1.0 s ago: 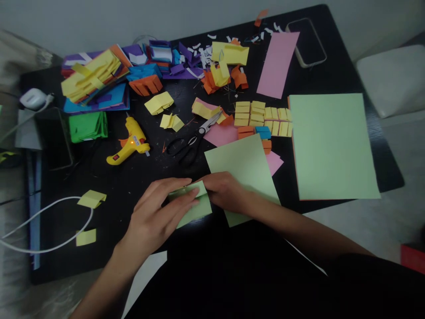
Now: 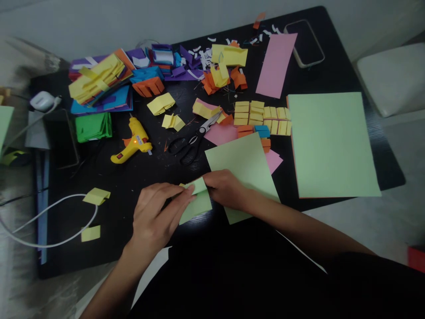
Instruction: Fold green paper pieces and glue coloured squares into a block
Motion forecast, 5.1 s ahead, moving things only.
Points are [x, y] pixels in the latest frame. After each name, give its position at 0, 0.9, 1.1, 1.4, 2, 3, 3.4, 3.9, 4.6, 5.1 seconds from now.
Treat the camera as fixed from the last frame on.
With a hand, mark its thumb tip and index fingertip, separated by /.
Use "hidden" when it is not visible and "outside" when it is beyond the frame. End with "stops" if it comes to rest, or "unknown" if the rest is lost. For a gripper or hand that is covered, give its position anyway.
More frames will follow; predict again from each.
small folded light green paper: [197, 201] [197, 201] [197, 202] [197, 203] [196, 203] [202, 205] [196, 198] [182, 186] [177, 177] [191, 132]
left hand: [188, 198]/[196, 190] [188, 195]/[196, 190] [189, 195]/[197, 189] [189, 197]/[197, 188] [190, 197]/[195, 188] [200, 194]/[208, 192] [196, 197]/[194, 177] [170, 194]/[162, 189] [159, 158]/[155, 150] [159, 153]/[156, 147]
right hand: [202, 185]/[199, 191] [200, 185]/[184, 170] [196, 186]/[186, 185] [200, 186]/[187, 189] [201, 185]/[188, 189] [203, 183]/[188, 186] [200, 184]/[186, 184] [191, 195]/[188, 177] [235, 158]/[224, 151] [194, 143]/[207, 115]

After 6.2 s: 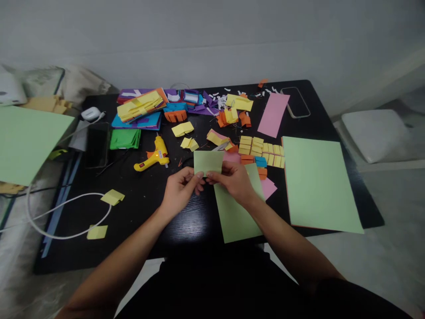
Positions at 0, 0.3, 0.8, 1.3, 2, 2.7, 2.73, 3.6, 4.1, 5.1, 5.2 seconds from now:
small folded light green paper: [208, 163] [209, 164] [198, 179] [199, 185] [198, 184] [200, 185] [200, 185] [201, 185] [201, 188] [202, 191] [202, 192]
left hand: [205, 173]/[202, 181] [207, 174]/[204, 182] [189, 172]/[186, 173] [195, 172]/[194, 179] [195, 171]/[189, 181] [198, 175]/[190, 185] [198, 175]/[191, 185] [196, 173]/[195, 179] [198, 178]/[195, 186] stops
right hand: [204, 174]/[207, 170] [204, 175]/[207, 170] [231, 163]/[232, 176] [201, 177]/[203, 182] [199, 179]/[201, 184] [199, 178]/[201, 183] [199, 178]/[201, 183] [203, 177]/[203, 181] [204, 176]/[206, 176] [202, 180]/[202, 182] [204, 179]/[204, 181]

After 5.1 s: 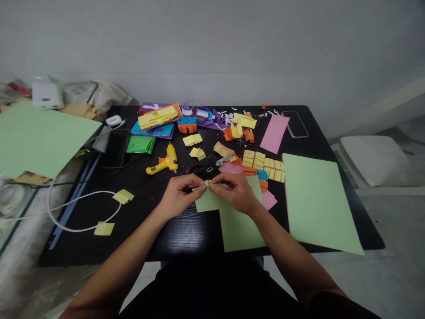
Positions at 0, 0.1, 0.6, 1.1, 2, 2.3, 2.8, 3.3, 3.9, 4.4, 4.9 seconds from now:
left hand: [206, 186]/[204, 191] [206, 186]/[204, 191] [207, 184]/[203, 188] [206, 183]/[202, 188] [206, 181]/[203, 183] [206, 186]/[202, 189] [202, 186]/[200, 188] [202, 188]/[201, 190] [205, 185]/[203, 189] [201, 179]/[203, 178] [204, 181]/[203, 178]
right hand: [209, 186]/[208, 188] [211, 186]/[210, 187] [206, 186]/[209, 187] [206, 184]/[208, 187] [207, 183]/[208, 184] [204, 187]/[207, 190] [208, 185]/[209, 188] [211, 188]/[210, 189] [208, 184]/[208, 186] [208, 188]/[208, 177] [212, 175]/[213, 178]

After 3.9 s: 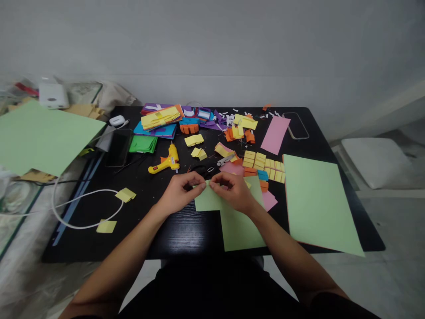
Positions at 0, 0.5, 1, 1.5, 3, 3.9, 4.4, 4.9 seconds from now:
small folded light green paper: [207, 197] [205, 190] [211, 194] [203, 186] [207, 179] [207, 180] [206, 183] [209, 187]
left hand: [206, 185]/[204, 188] [203, 178]/[205, 178] [205, 180]/[205, 177] [194, 177]/[190, 174] [205, 181]/[199, 175] [202, 179]/[201, 171] [199, 173]/[198, 171] [200, 175]/[195, 168]
right hand: [209, 184]/[209, 186] [209, 187]/[209, 176] [213, 175]/[215, 177] [227, 162]/[224, 164] [212, 181]/[214, 172] [215, 177]/[216, 172] [216, 175]/[217, 174] [218, 177]/[227, 168]

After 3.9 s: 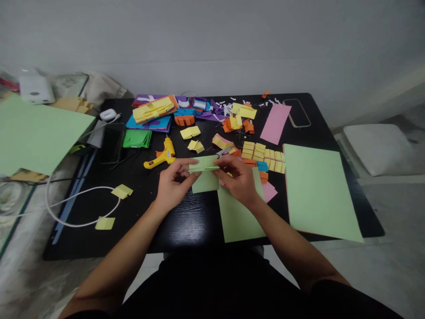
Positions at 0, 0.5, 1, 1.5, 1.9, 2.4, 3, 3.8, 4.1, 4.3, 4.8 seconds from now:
small folded light green paper: [204, 173] [204, 176] [206, 181] [206, 181] [206, 181] [205, 181] [206, 182] [207, 182] [205, 183] [202, 183] [201, 187]
left hand: [199, 172]/[197, 164] [195, 166]/[195, 165] [196, 168]/[190, 161] [204, 176]/[202, 169] [204, 176]/[202, 168] [202, 174]/[202, 168] [201, 174]/[203, 169] [201, 172]/[202, 172] [199, 172]/[200, 177] [195, 171]/[195, 175] [199, 172]/[197, 178]
right hand: [213, 170]/[213, 164] [213, 167]/[215, 166] [215, 169]/[224, 160] [207, 176]/[208, 170] [207, 177]/[209, 166] [207, 177]/[209, 167] [209, 173]/[210, 170] [210, 169]/[212, 171] [208, 171]/[211, 175] [208, 175]/[210, 179] [207, 186]/[211, 184]

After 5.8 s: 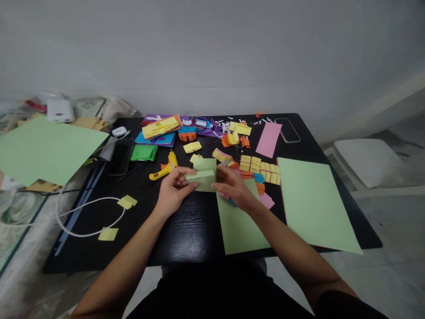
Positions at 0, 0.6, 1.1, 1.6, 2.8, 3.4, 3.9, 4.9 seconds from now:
small folded light green paper: [203, 175] [205, 187] [207, 184] [206, 181] [208, 158] [209, 154] [213, 164] [214, 166]
left hand: [200, 184]/[194, 175] [201, 184]/[195, 175] [196, 179]/[198, 183] [201, 183]/[200, 181] [197, 147]/[194, 157] [201, 148]/[196, 148] [199, 153]/[203, 151] [208, 166]/[208, 149]
right hand: [209, 189]/[206, 172] [207, 184]/[214, 173] [216, 178]/[213, 184] [212, 180]/[213, 179] [216, 152]/[228, 135] [213, 154]/[220, 143] [224, 153]/[221, 149] [217, 161]/[219, 153]

